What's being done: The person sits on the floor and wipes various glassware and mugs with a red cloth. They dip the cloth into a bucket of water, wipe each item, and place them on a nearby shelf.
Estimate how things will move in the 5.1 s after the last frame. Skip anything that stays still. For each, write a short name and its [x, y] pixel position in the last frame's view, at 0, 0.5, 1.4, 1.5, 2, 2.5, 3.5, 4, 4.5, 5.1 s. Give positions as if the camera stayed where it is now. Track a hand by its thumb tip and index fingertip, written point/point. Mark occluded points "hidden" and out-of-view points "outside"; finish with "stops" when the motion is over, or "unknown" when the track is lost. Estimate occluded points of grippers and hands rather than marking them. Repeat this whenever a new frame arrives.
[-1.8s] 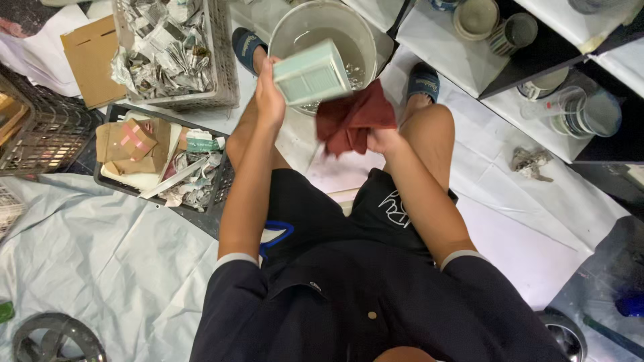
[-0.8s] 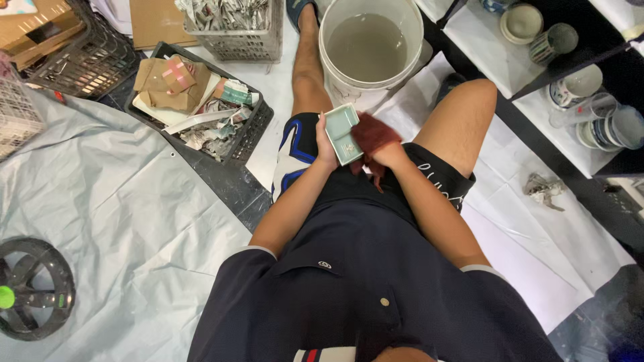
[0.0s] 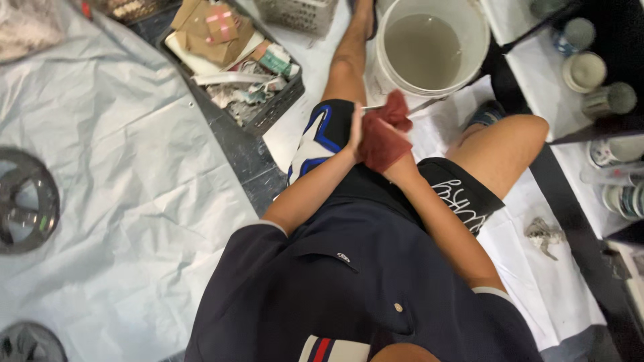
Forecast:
pale green rectangular divided dish: [374, 125] [368, 119] [381, 136] [378, 134] [370, 119] hidden hidden [353, 114] [380, 113] [382, 133]
dark red cloth: [385, 134] [401, 136] [406, 120] [399, 113] [403, 151] [381, 129] [363, 133] [353, 149] [380, 144] [385, 147]
left hand: [356, 100]/[394, 107] [346, 96]/[383, 91] [378, 110]/[386, 111] [380, 112]/[383, 108] [363, 102]/[368, 100] [382, 108]/[387, 102] [377, 119]/[377, 104] [354, 136]/[365, 130] [385, 124]/[382, 111] [375, 128]/[387, 118]
right hand: [361, 148]/[362, 130] [390, 155]/[394, 129] [401, 120]/[395, 101] [388, 120]/[391, 88] [391, 145]/[388, 123] [372, 131]/[380, 101] [354, 133]/[363, 107] [341, 154]/[345, 135] [373, 147]/[376, 133] [390, 147]/[387, 138]

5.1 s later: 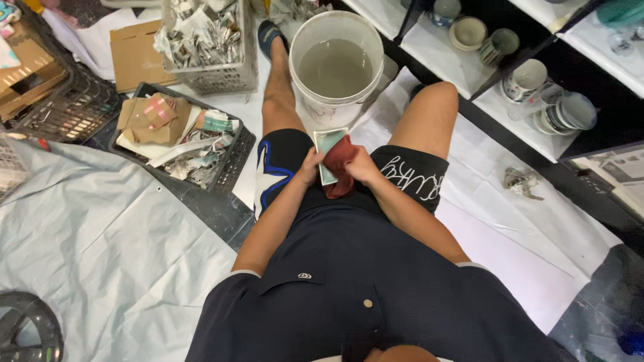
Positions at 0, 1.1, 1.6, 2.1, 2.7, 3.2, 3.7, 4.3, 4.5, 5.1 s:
pale green rectangular divided dish: [330, 153] [318, 167] [327, 152] [307, 149] [321, 142] [320, 132] [336, 151] [300, 128] [306, 125] [313, 175]
dark red cloth: [340, 164] [365, 146] [315, 169] [321, 154] [332, 159] [367, 124] [344, 115] [316, 152] [314, 151] [301, 148]
left hand: [321, 151]/[330, 138] [296, 151]/[326, 144] [320, 162]/[337, 154] [299, 150]/[317, 144] [310, 132]/[329, 131] [299, 123]/[322, 118] [326, 136]/[335, 135] [303, 133]/[320, 130] [304, 130]/[324, 126] [306, 144]/[303, 134]
right hand: [344, 162]/[339, 155] [366, 139]/[372, 129] [332, 178]/[321, 151] [331, 180]/[318, 165] [339, 164]/[332, 152] [375, 120]/[364, 112] [345, 122]/[339, 110] [331, 177]/[316, 138] [322, 173]/[317, 132] [305, 149]/[296, 119]

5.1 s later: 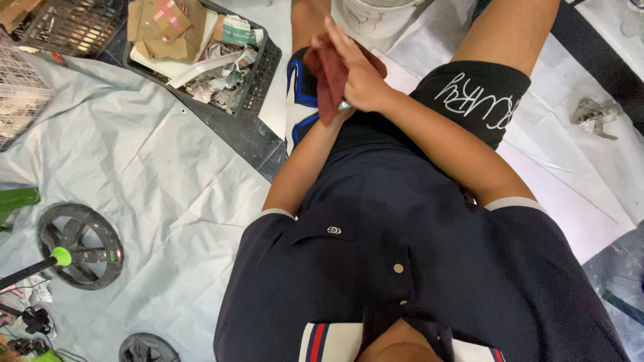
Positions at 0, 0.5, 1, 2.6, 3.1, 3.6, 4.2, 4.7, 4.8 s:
pale green rectangular divided dish: [343, 103] [323, 46] [326, 9] hidden hidden hidden hidden hidden hidden
dark red cloth: [332, 75] [353, 70] [436, 11] outside outside outside outside outside [397, 14]
small clear glass: hidden hidden hidden hidden hidden hidden outside outside [363, 22]
left hand: [335, 62]/[331, 47] [338, 61]/[346, 54] [319, 3]/[328, 10] unknown
right hand: [336, 75]/[325, 33] [345, 99]/[334, 62] [410, 5]/outside outside outside outside outside outside outside

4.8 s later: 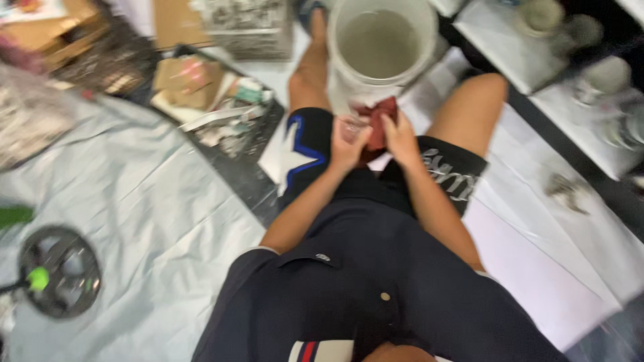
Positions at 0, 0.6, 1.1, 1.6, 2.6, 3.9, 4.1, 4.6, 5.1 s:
dark red cloth: [380, 123] [361, 130] [371, 134] [371, 141] [400, 111] [363, 124] [370, 126] [369, 124] [361, 122]
small clear glass: [352, 125] [349, 139] [349, 138] [352, 129] [359, 143] [343, 134] [347, 133] [359, 141] [355, 139]
left hand: [368, 127]/[358, 117] [348, 123]/[352, 138] [360, 142]/[356, 131] [352, 124]/[358, 121] [350, 130]/[363, 130] [336, 130]/[346, 135] [343, 133]/[348, 133] [364, 145]/[365, 136] [356, 137]/[358, 130]
right hand: [384, 113]/[386, 101] [368, 130]/[365, 112] [369, 120]/[368, 115] [366, 138]/[365, 135] [422, 109]/[401, 104] [359, 139]/[374, 116] [360, 136]/[373, 117] [371, 130]/[370, 117] [395, 118]/[372, 119]

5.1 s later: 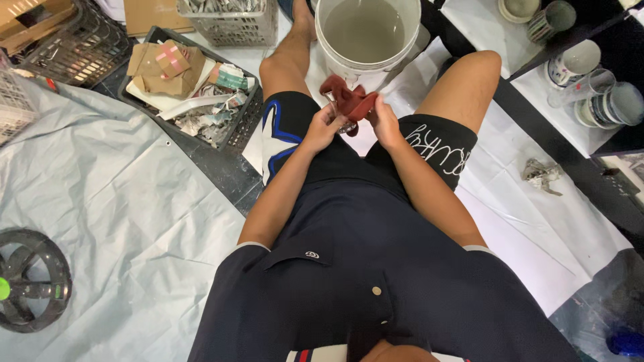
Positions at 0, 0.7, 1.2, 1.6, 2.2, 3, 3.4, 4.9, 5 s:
dark red cloth: [350, 101] [347, 131] [349, 105] [355, 105] [353, 105] [356, 109] [356, 106] [347, 109] [348, 111]
small clear glass: [344, 119] [351, 108] [368, 97] [378, 94] [378, 93] [377, 99] [379, 98] stops
left hand: [345, 117]/[347, 110] [356, 131]/[360, 114] [356, 118]/[358, 106] [340, 101]/[361, 116] [346, 112]/[355, 113] [341, 108]/[354, 111] [349, 115]/[356, 111] [352, 123]/[349, 108] [348, 118]/[350, 107]
right hand: [385, 96]/[361, 98] [344, 119]/[346, 102] [360, 105]/[362, 87] [369, 100]/[373, 85] [369, 99]/[368, 86] [367, 105]/[367, 89] [369, 102]/[368, 91] [361, 106]/[363, 94] [358, 110]/[357, 96]

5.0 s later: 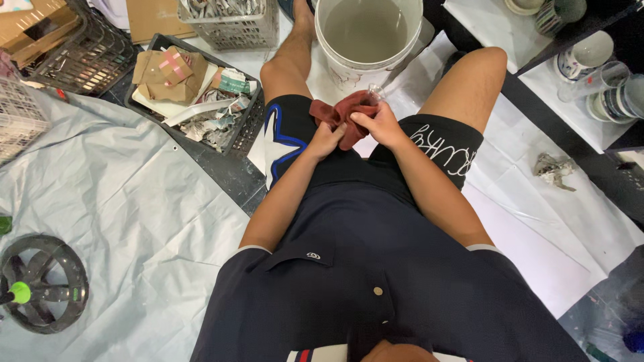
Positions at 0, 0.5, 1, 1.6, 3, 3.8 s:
dark red cloth: [344, 116] [349, 114] [359, 105] [358, 107] [365, 103] [360, 106]
small clear glass: [372, 97] [367, 97] [347, 112] [345, 107] [353, 111] [362, 101]
left hand: [346, 122]/[347, 110] [340, 114]/[351, 111] [331, 111]/[343, 119] [329, 104]/[342, 112] [350, 117]/[355, 121] [351, 120]/[352, 114]
right hand: [352, 116]/[352, 100] [354, 114]/[354, 100] [357, 108]/[366, 94] [361, 99]/[360, 91] [361, 103]/[369, 86] [354, 112]/[357, 103]

